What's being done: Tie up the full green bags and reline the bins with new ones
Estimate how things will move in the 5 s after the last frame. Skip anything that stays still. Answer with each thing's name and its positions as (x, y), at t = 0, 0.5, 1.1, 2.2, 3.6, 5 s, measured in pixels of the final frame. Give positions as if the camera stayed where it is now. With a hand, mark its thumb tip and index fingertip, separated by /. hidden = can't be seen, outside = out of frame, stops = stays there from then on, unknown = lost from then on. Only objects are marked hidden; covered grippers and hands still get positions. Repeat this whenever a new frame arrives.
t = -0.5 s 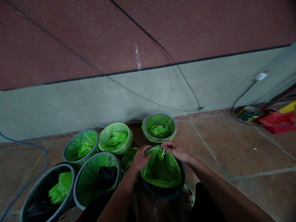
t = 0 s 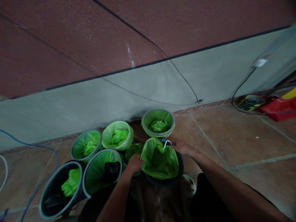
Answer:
full green drawstring bag: (160, 160) (159, 158) (157, 164) (161, 167) (164, 164) (160, 163)
left hand: (143, 162)/(143, 164) (144, 145)/(144, 149) (149, 134)/(149, 138) unknown

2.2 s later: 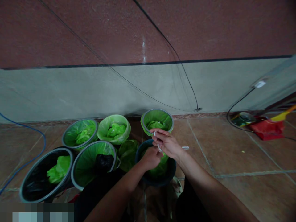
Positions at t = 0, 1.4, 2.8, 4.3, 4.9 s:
right hand: (154, 134)/(151, 133) (154, 145)/(153, 146) (157, 142)/(158, 147) (154, 146)/(148, 143) (154, 149)/(152, 147)

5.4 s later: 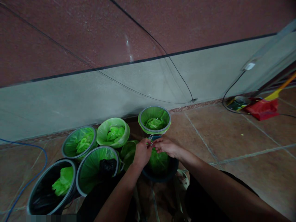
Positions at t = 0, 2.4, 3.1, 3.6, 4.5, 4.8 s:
full green drawstring bag: (159, 162) (140, 143) (127, 125) (130, 126) stops
empty green bin bag: (129, 152) (129, 152) (129, 152) (126, 156) (111, 150) (113, 140)
left hand: (150, 146)/(152, 146) (121, 141)/(134, 140) unknown
right hand: (152, 147)/(153, 145) (130, 107)/(127, 110) (131, 120)/(131, 114) (133, 146)/(133, 146) (120, 139)/(125, 141) (128, 124)/(132, 126)

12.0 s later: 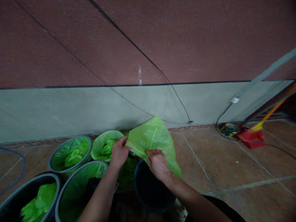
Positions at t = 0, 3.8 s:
empty green bin bag: (153, 142) (148, 167)
right hand: (149, 158)/(146, 154) (180, 134)/(162, 143)

